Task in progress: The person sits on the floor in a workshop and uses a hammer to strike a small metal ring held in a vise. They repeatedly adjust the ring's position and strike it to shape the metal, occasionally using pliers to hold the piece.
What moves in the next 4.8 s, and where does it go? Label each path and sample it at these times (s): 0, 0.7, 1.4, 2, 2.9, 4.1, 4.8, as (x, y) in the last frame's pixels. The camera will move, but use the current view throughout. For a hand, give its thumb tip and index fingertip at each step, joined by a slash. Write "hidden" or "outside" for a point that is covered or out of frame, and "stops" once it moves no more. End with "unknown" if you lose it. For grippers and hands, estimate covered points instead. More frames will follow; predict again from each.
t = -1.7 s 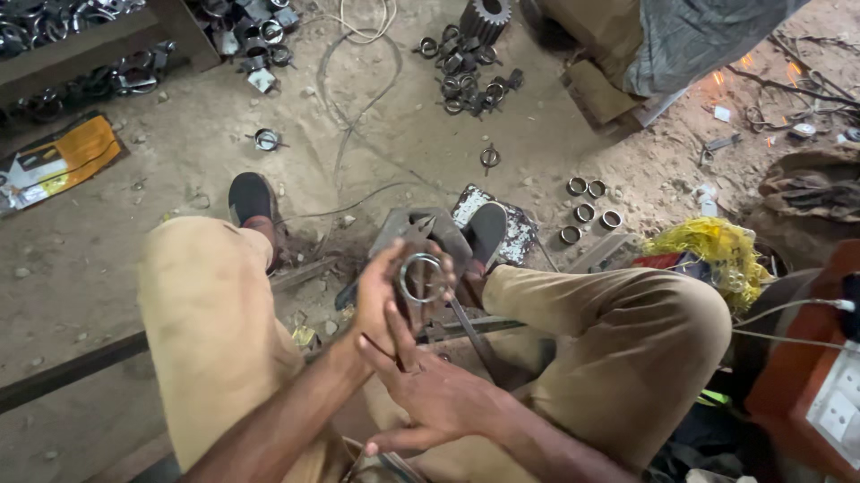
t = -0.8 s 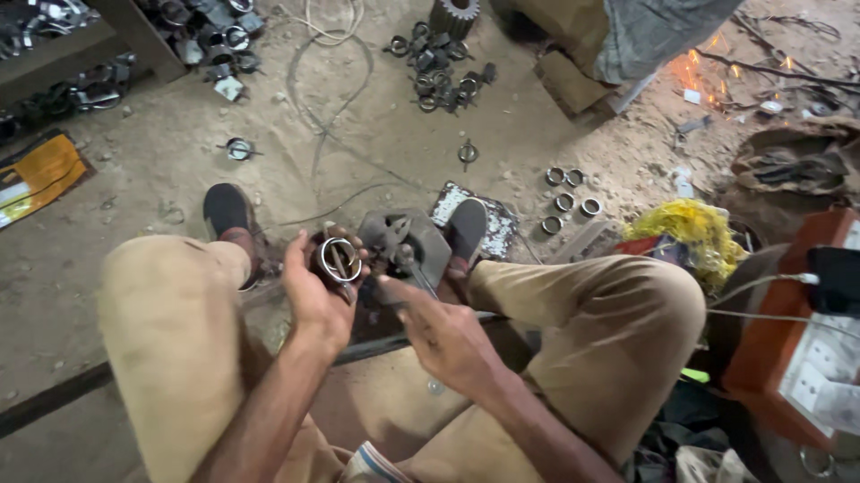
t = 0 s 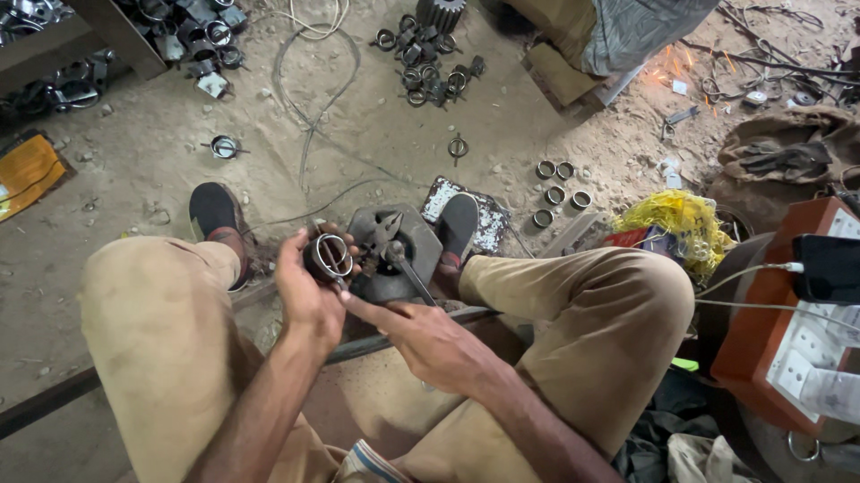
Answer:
metal ring with cross pin: (331, 256) (332, 258) (332, 244) (363, 269) (352, 277) stops
left hand: (299, 234)/(331, 229) (308, 240)/(330, 229) (345, 246)/(341, 230) (380, 288)/(365, 245) (440, 318)/(446, 325) (447, 345)/(444, 324) (451, 315)/(454, 300)
right hand: (399, 334)/(349, 295) (389, 328)/(366, 276) (440, 316)/(416, 310) (429, 288)/(409, 268) (478, 277)/(390, 289) (395, 324)/(388, 266) (405, 311)/(393, 300)

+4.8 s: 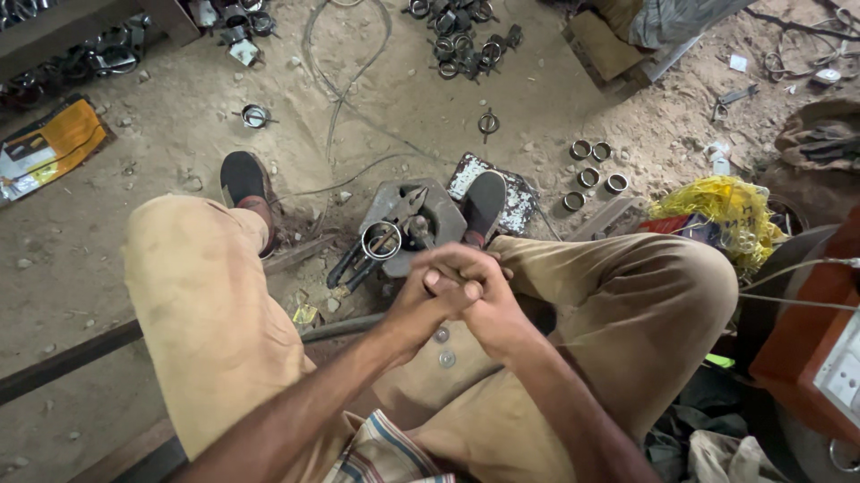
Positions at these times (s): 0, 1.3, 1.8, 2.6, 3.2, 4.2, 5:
left hand: (479, 288)/(482, 273) (465, 268)/(449, 211) (462, 263)/(462, 250) (432, 228)/(436, 244) (511, 337)/(491, 308) (509, 339)/(491, 299) (410, 265)/(391, 212)
right hand: (432, 280)/(421, 269) (393, 347)/(417, 311) (407, 321)/(415, 285) (472, 247)/(452, 257) (450, 248)/(443, 239) (447, 250)/(437, 254) (538, 211)/(506, 205)

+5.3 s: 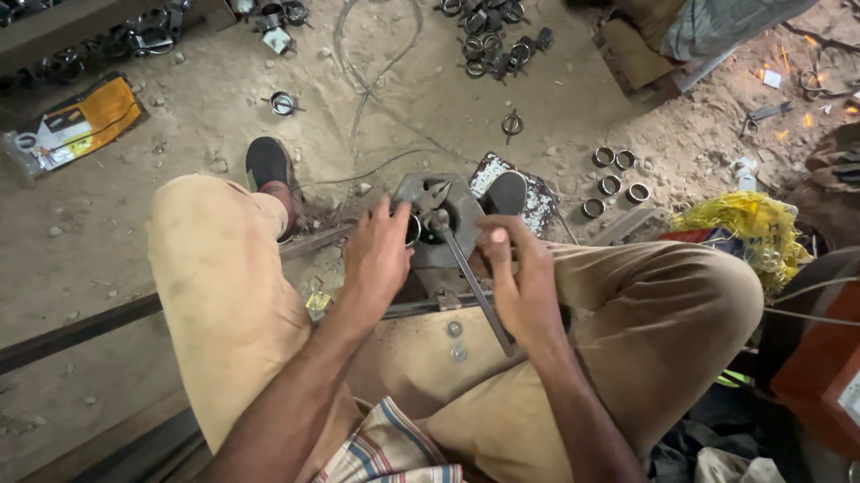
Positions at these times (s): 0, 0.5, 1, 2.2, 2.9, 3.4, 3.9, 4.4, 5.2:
metal ring with cross pin: (407, 229) (437, 217) (439, 216) (440, 238) (440, 234) stops
left hand: (409, 251)/(405, 205) (448, 232)/(448, 211) (434, 227)/(446, 222) (429, 229)/(457, 235) (435, 223)/(456, 228) (435, 220)/(453, 223) (439, 223)/(459, 227) (443, 224)/(462, 229) (438, 221)/(453, 225)
right hand: (495, 231)/(481, 228) (462, 257)/(455, 227) (450, 271)/(447, 250) (448, 264)/(450, 249) (456, 254)/(459, 243) (444, 264)/(445, 250) (450, 259)/(450, 244) (461, 246)/(466, 230) (458, 248)/(462, 231)

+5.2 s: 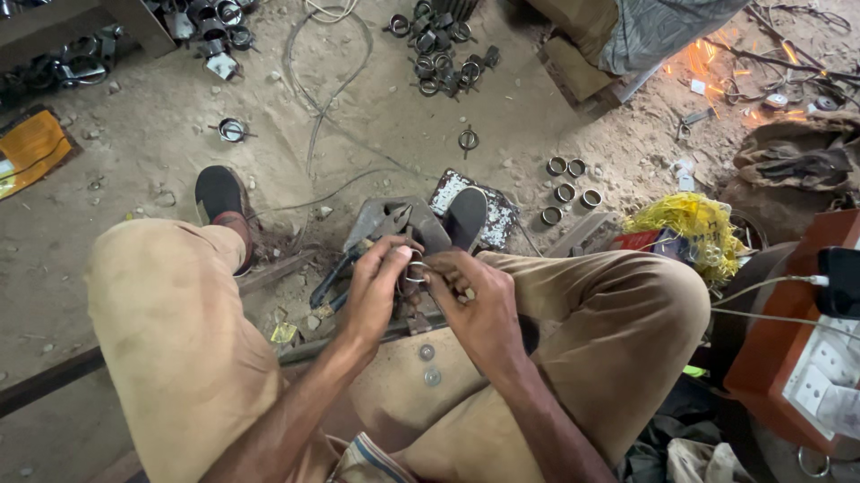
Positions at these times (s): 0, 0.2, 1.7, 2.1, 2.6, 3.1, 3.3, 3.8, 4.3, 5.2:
metal ring with cross pin: (410, 270) (399, 264) (414, 264) (396, 257) (361, 231) (361, 228) (372, 227) (375, 230) (375, 237) (367, 237)
ball-peen hammer: (439, 307) (439, 307) hidden (441, 291) (424, 279) (442, 255) (420, 266) (422, 245) (410, 261) (410, 260)
left hand: (406, 251)/(420, 254) (417, 260)/(416, 251) (424, 259)/(426, 246) (383, 246)/(400, 235) (379, 232)/(352, 209) (384, 240)/(349, 203) (391, 243)/(360, 209) (398, 248)/(372, 213) (393, 249)/(365, 214) (391, 252)/(365, 217)
right hand: (426, 279)/(430, 261) (427, 278)/(433, 256) (436, 279)/(449, 268) (437, 280)/(446, 247) (427, 298)/(437, 264) (452, 266)/(456, 237) (453, 278)/(440, 237) (449, 269)/(432, 228) (448, 271)/(433, 230) (442, 281)/(423, 237)

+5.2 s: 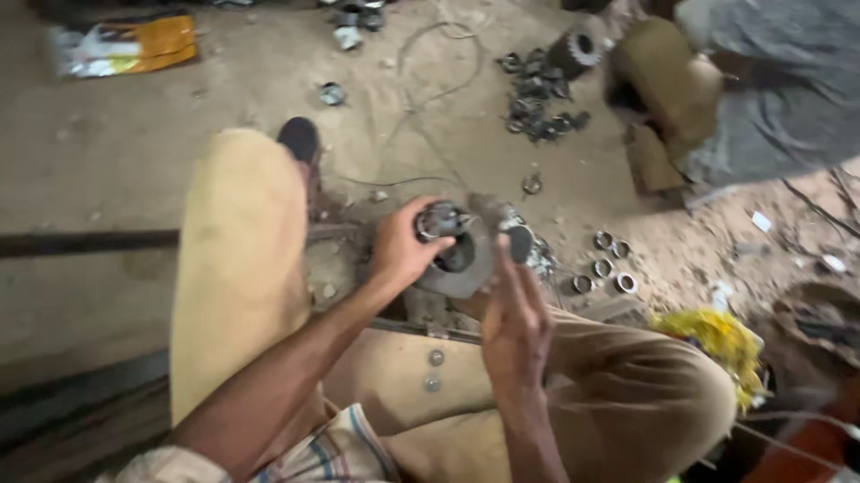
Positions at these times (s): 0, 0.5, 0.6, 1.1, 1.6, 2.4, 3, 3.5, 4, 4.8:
metal ring with cross pin: (438, 221) (444, 217) (443, 218) (444, 216) (442, 219) (444, 219) (445, 217) (451, 218) (446, 215) (429, 201)
ball-peen hammer: (500, 247) (494, 242) (492, 247) (491, 232) (496, 235) (486, 238) (518, 243) (521, 235) (483, 234) (517, 248)
left hand: (454, 243)/(444, 202) (459, 239)/(453, 198) (455, 238)/(450, 195) (457, 238)/(446, 196) (457, 239)/(445, 193) (456, 239)/(445, 193) (457, 236)/(445, 191) (458, 239)/(449, 196) (457, 236)/(446, 196) (437, 194)/(436, 180)
right hand: (502, 284)/(504, 236) (495, 281)/(493, 232) (499, 285)/(496, 234) (497, 272)/(495, 226) (507, 271)/(502, 228) (494, 271)/(493, 232) (511, 275)/(515, 249) (511, 269)/(522, 232) (496, 271)/(488, 235) (511, 279)/(526, 240)

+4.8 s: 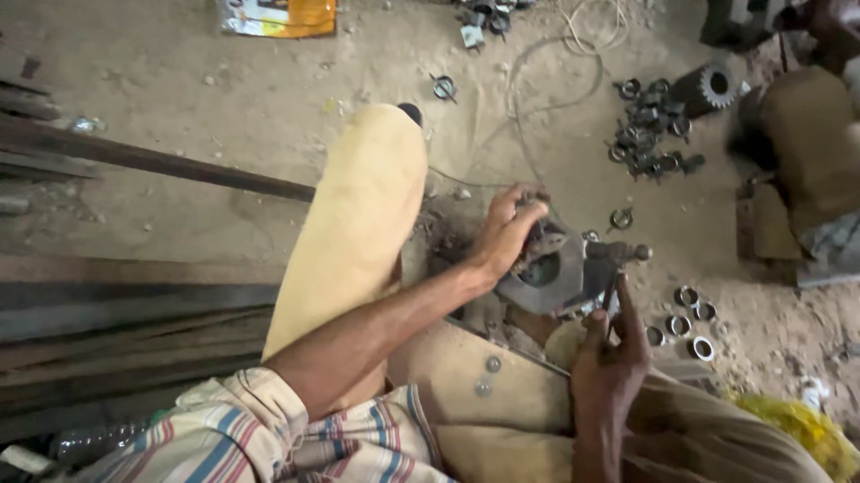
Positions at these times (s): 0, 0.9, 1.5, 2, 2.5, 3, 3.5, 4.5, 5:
metal ring with cross pin: (532, 212) (542, 223) (536, 224) (540, 232) (540, 234) (538, 236) (543, 234) stops
ball-peen hammer: (613, 284) (598, 283) (594, 275) (590, 265) (602, 276) (584, 270) (602, 268) (650, 277) (621, 276)
left hand: (544, 207)/(545, 193) (532, 205)/(552, 214) (546, 246)/(542, 194) (549, 256)/(557, 204) (548, 254)/(550, 203) (549, 255)/(553, 203) (549, 254)/(553, 204) (551, 262)/(561, 214) (558, 257)/(553, 206)
right hand: (597, 314)/(625, 279) (590, 315)/(609, 278) (588, 308)/(602, 266) (591, 303)/(598, 263) (597, 314)/(607, 270) (585, 305)/(590, 264) (602, 311)/(611, 263) (628, 308)/(664, 271) (608, 313)/(633, 272)

